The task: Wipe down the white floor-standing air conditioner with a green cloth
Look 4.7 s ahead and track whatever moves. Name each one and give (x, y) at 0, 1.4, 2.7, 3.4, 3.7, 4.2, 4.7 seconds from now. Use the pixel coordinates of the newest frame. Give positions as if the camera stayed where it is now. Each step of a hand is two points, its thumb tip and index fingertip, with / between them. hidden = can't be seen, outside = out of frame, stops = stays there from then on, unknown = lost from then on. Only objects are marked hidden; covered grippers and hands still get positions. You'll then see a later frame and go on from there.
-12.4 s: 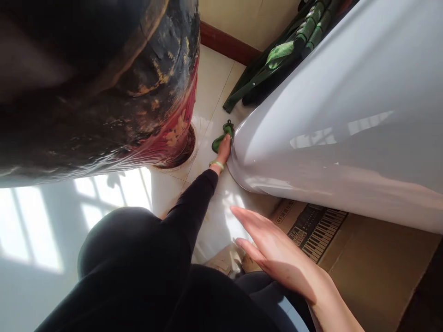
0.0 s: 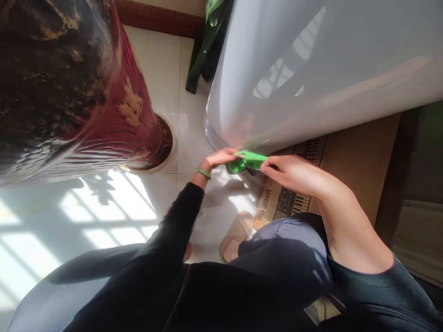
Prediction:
green cleaning cloth: (246, 162) hidden (202, 116) (203, 121) (203, 123) (202, 116) (203, 120)
right hand: (261, 169)/(267, 179) (247, 184)/(239, 170) (252, 184)/(243, 168) (261, 197)/(250, 174) (250, 191)/(240, 171) (252, 190)/(242, 171) (249, 193)/(239, 171)

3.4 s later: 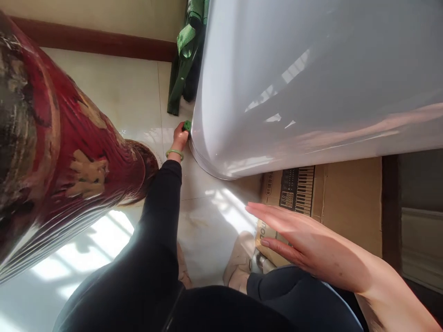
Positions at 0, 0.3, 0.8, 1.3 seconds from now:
right hand: (263, 243)/(247, 210) (250, 240)/(235, 209) (251, 237)/(237, 207) (248, 243)/(234, 208)

